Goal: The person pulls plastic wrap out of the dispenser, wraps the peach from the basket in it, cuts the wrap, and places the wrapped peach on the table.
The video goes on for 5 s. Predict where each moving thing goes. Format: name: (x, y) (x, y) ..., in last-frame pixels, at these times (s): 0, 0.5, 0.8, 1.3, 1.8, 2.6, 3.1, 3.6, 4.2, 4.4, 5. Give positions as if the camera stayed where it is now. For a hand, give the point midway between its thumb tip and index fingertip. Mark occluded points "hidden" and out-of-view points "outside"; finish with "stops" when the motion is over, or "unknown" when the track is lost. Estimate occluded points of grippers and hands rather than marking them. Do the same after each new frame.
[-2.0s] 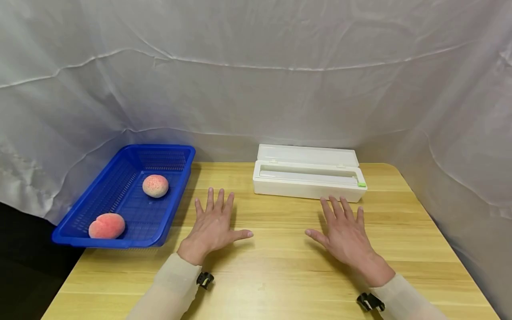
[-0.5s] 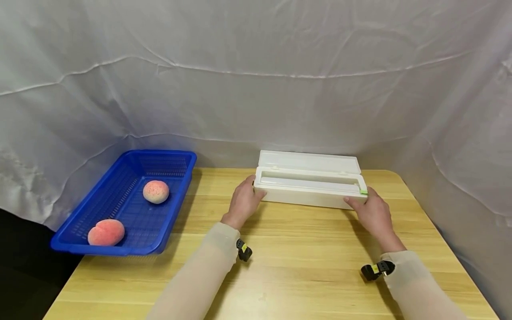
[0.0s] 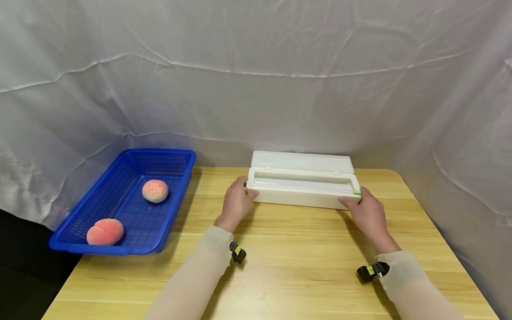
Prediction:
white plastic wrap dispenser: (303, 183) (287, 183) (279, 183) (275, 181) stops
left hand: (254, 184) (239, 187) (232, 187) (229, 184) (228, 185) (228, 184) (227, 184) (225, 183) (235, 182) stops
right hand: (350, 192) (334, 192) (326, 192) (322, 190) (322, 191) (327, 184) (327, 184) (325, 186) stops

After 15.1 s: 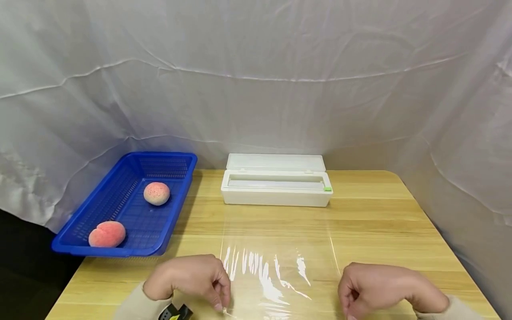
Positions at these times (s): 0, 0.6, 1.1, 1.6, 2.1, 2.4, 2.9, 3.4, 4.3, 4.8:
left hand: (224, 309) (224, 314) (229, 296) (238, 266) (237, 269) (236, 273) (232, 281) (237, 262) (241, 253) (243, 240)
right hand: (353, 319) (348, 319) (339, 304) (320, 265) (322, 266) (321, 268) (325, 272) (319, 259) (316, 247) (313, 234)

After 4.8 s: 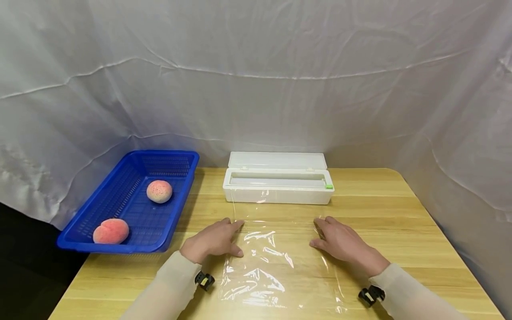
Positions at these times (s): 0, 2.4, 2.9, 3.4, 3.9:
pink peach: (111, 231) hidden hidden (128, 225) (140, 208)

